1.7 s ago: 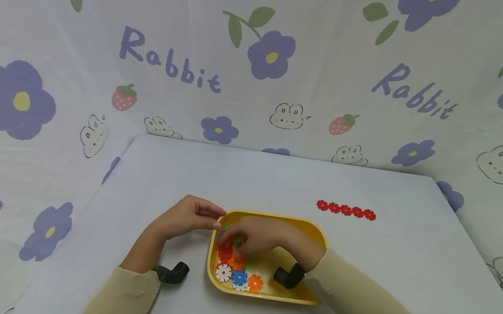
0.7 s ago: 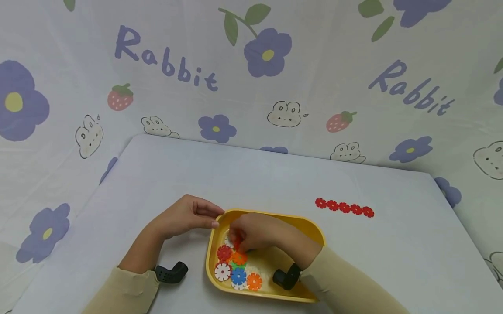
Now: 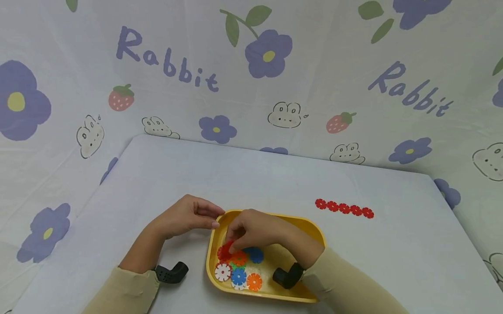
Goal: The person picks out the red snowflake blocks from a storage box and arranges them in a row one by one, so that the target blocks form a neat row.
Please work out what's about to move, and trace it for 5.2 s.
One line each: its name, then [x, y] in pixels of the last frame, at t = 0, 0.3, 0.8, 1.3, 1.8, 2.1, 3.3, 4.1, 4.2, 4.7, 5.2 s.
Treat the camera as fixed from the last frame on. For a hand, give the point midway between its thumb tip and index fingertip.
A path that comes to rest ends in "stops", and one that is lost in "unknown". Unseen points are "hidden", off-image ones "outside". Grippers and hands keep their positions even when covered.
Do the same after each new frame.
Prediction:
red snowflake block: [229, 249] [225, 247] [270, 202] [342, 190] [372, 198] [383, 208] [381, 216] stops
right hand: [234, 241] [235, 236] [275, 198] [340, 185] [366, 190] [377, 199] [378, 207] stops

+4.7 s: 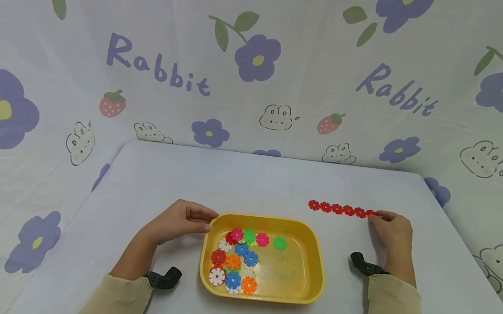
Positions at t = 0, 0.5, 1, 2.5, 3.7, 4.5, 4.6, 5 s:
red snowflake block: [231, 238] [231, 238] [231, 238] [230, 239] [227, 238] [316, 192] [332, 191] [374, 199]
right hand: [367, 209] [367, 208] [364, 193] [235, 240] [232, 234] [311, 190] [325, 190] [365, 196]

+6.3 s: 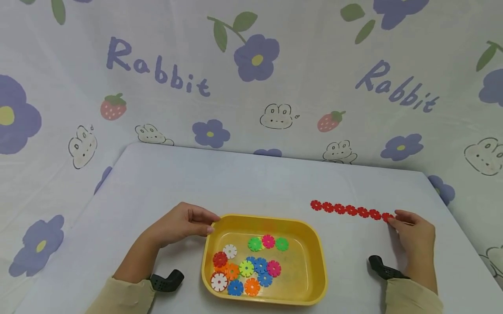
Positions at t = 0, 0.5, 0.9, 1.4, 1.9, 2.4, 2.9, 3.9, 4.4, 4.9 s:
right hand: [383, 209] [382, 210] [381, 210] [381, 209] [380, 199] [325, 174] [250, 197] [227, 251] [226, 250] [225, 247]

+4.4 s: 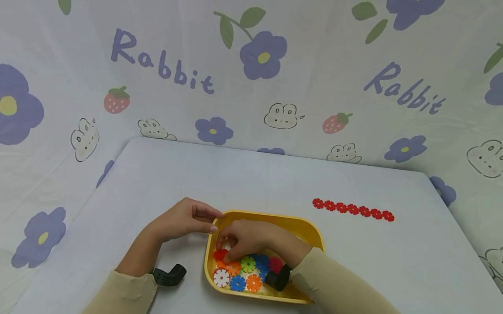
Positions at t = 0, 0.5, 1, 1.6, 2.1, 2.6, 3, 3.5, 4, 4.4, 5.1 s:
red snowflake block: [220, 255] [221, 249] [224, 234] [273, 195] [338, 191] [398, 208] [404, 218] [402, 219] [400, 220] stops
right hand: [228, 247] [228, 244] [230, 231] [273, 196] [331, 190] [385, 202] [395, 212] [394, 212] [393, 214] [392, 214] [378, 197]

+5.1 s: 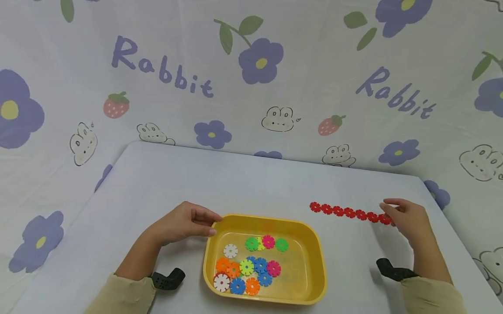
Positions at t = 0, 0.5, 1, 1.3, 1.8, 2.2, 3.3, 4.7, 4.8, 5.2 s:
red snowflake block: hidden hidden hidden hidden hidden hidden [219, 250] [272, 195] [289, 184] [319, 181]
right hand: [373, 197] [287, 199] [239, 270] [230, 254] [230, 261] [228, 258] [226, 247] [272, 192] [288, 184] [314, 180]

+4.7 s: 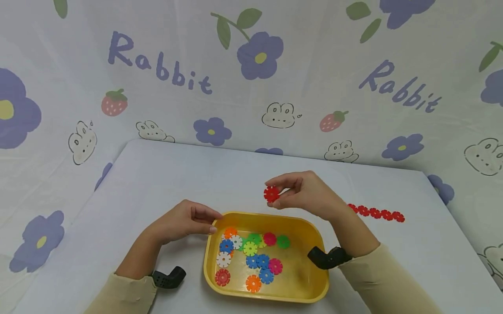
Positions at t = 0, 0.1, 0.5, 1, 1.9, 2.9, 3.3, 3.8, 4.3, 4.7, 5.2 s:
red snowflake block: [272, 194] [289, 183] [320, 179] [308, 200] stops
right hand: [272, 191] [288, 183] [315, 179] [304, 197] [304, 198] [293, 181] [246, 227] [231, 265] [234, 272] [238, 264] [234, 260]

